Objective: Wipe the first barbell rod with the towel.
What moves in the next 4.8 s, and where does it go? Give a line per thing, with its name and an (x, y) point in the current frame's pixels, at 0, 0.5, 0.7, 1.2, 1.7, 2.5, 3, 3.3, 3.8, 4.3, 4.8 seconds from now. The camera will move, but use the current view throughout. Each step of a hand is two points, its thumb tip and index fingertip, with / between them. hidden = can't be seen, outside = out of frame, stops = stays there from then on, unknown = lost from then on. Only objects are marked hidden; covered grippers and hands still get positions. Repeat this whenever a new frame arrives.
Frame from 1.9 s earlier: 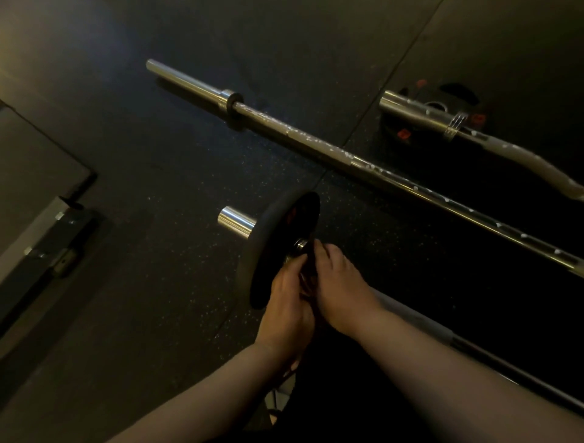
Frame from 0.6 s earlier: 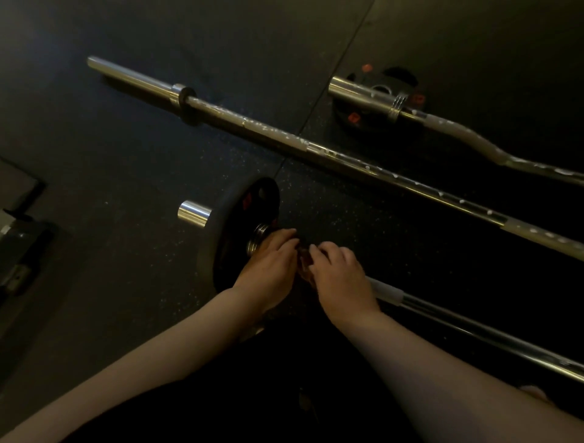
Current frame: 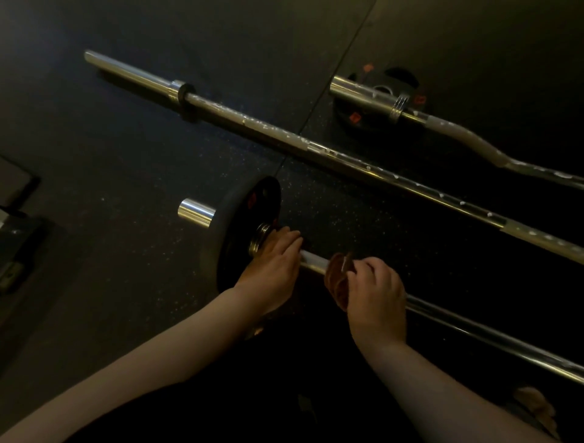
dark red towel: (345, 280) (353, 288) (337, 275) (352, 280) (365, 289) (377, 292) (378, 293) (401, 300) (413, 306) (411, 305) (415, 303)
left hand: (300, 259)/(304, 234) (297, 265)/(308, 241) (293, 270)/(307, 258) (341, 277)/(342, 265) (337, 284)/(337, 255) (348, 288)/(352, 255) (359, 290)/(360, 260) (363, 294)/(366, 265) (386, 299)/(380, 273) (396, 301)/(389, 281) (395, 304)/(394, 285)
right hand: (348, 283)/(354, 266) (357, 290)/(365, 266) (341, 289)/(341, 258) (358, 287)/(358, 260) (372, 294)/(372, 269) (378, 292)/(378, 274) (381, 293)/(384, 274) (400, 309)/(409, 284) (421, 307)/(426, 292) (412, 321)/(418, 293) (415, 318)/(416, 292)

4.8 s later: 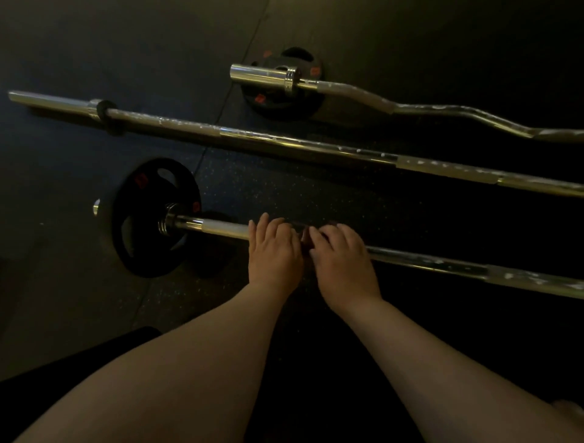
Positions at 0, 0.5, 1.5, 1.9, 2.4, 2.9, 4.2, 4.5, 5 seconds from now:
dark red towel: (313, 241) (317, 246) (347, 254) (343, 256) (336, 255) (316, 246) (353, 257) (338, 252) (362, 260)
left hand: (298, 247)/(298, 232) (300, 248)/(299, 236) (311, 242)/(311, 231) (310, 240)/(312, 231) (294, 239)/(299, 222) (301, 239)/(301, 224) (307, 241)/(308, 226) (309, 244)/(308, 227) (321, 247)/(320, 228)
right hand: (314, 254)/(315, 232) (320, 255)/(322, 235) (357, 250)/(368, 244) (353, 246)/(359, 242) (339, 250)/(344, 243) (319, 247)/(325, 243) (364, 255)/(369, 239) (349, 249)/(350, 241) (374, 252)/(376, 242)

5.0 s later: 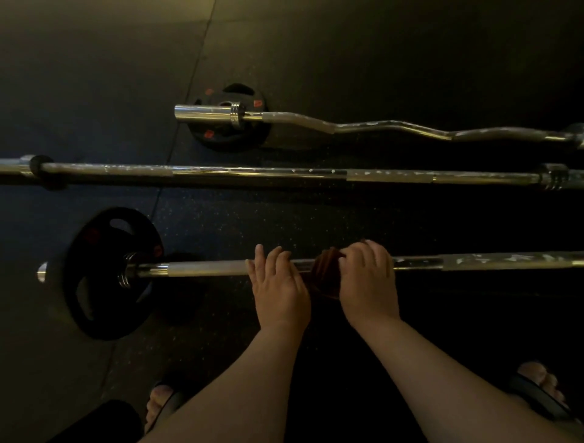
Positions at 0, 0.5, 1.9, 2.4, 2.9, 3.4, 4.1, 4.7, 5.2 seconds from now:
dark red towel: (332, 271) (346, 270) (329, 262) (343, 270) (363, 269) (363, 260) (326, 267) (320, 267) (307, 269)
left hand: (292, 266)/(288, 249) (302, 267)/(301, 246) (318, 263)/(314, 254) (320, 263)/(319, 251) (327, 261)/(327, 251) (315, 262)/(317, 248) (309, 264)/(308, 251) (308, 267)/(305, 247) (291, 270)/(284, 249)
right hand: (341, 261)/(342, 252) (356, 256)/(359, 252) (332, 277)/(328, 255) (349, 271)/(349, 258) (375, 257)/(375, 258) (376, 243)/(374, 251) (331, 271)/(335, 257) (324, 252)/(331, 261) (306, 247)/(316, 257)

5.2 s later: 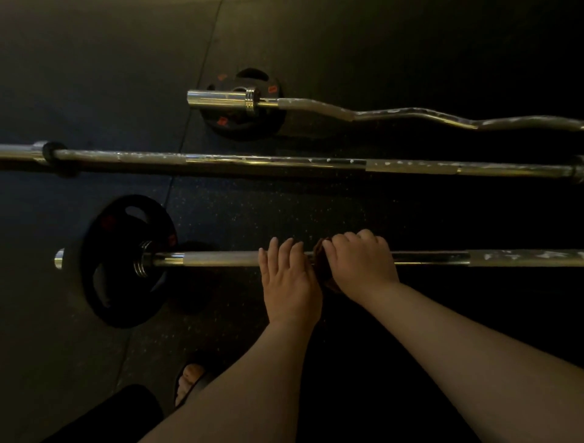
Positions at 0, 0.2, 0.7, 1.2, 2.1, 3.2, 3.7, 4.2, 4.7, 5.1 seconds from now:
dark red towel: (326, 261) (322, 256) (305, 257) (296, 255) (305, 261) (369, 260) (374, 263) (368, 259) (385, 262) (392, 258)
left hand: (310, 262)/(302, 241) (307, 259)/(303, 238) (282, 255)/(281, 236) (289, 253)/(286, 240) (292, 256)/(290, 244) (319, 252)/(318, 244) (338, 253)/(333, 243) (356, 254)/(350, 247) (363, 256)/(356, 247) (367, 254)/(364, 246)
right hand: (326, 239)/(335, 250) (323, 269)/(332, 251) (305, 266)/(316, 250) (301, 280)/(302, 246) (306, 255)/(304, 243) (382, 251)/(383, 239) (384, 260)/(381, 242) (373, 264)/(368, 243) (398, 263)/(390, 245) (409, 255)/(395, 245)

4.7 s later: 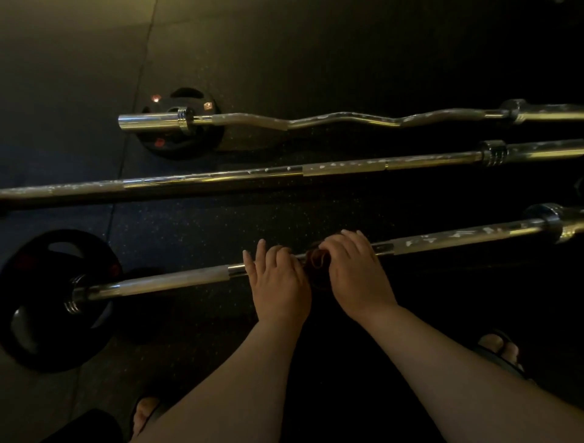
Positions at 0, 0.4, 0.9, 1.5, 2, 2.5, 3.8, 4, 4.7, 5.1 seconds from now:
dark red towel: (321, 262) (326, 258) (323, 263) (342, 258) (353, 257) (363, 256) (384, 243) (361, 248) (401, 240) (411, 238)
left hand: (296, 260)/(295, 252) (302, 257)/(302, 250) (307, 256)/(305, 251) (306, 254)/(308, 249) (308, 250)/(311, 247) (312, 247)/(312, 245) (333, 247)/(333, 246) (339, 247)/(335, 245) (344, 247)/(345, 248) (348, 247)/(349, 245)
right hand: (332, 262)/(325, 245) (339, 252)/(329, 244) (327, 252)/(323, 249) (356, 241)/(353, 236) (365, 249)/(361, 236) (371, 265)/(366, 234) (397, 242)/(400, 226) (366, 252)/(359, 239) (420, 234)/(424, 216) (432, 231)/(430, 218)

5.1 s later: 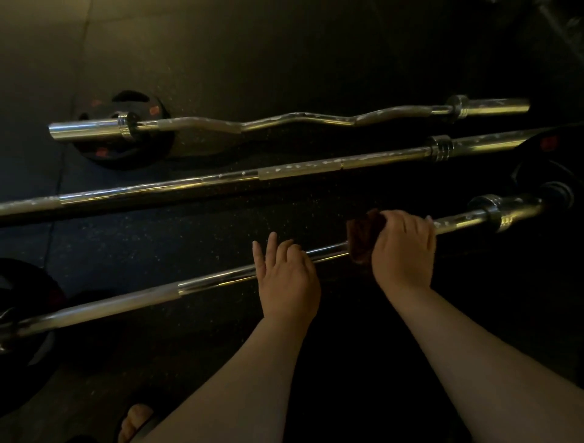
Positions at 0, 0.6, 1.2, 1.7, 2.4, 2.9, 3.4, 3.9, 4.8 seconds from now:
dark red towel: (366, 237) (355, 241) (349, 248) (378, 237) (378, 229) (394, 222) (389, 221) (361, 233) (333, 245)
left hand: (303, 252)/(305, 249) (308, 250)/(308, 243) (307, 251)/(308, 246) (308, 253)/(310, 250) (312, 252)/(312, 247) (315, 252)/(313, 246) (321, 251)/(319, 245) (324, 253)/(319, 241) (327, 257)/(323, 245)
right hand: (385, 229)/(383, 216) (367, 226)/(370, 226) (361, 230)/(359, 232) (395, 219)/(392, 222) (390, 230)/(386, 219) (403, 229)/(401, 215) (396, 234)/(391, 215) (369, 236)/(359, 224) (345, 233)/(337, 229)

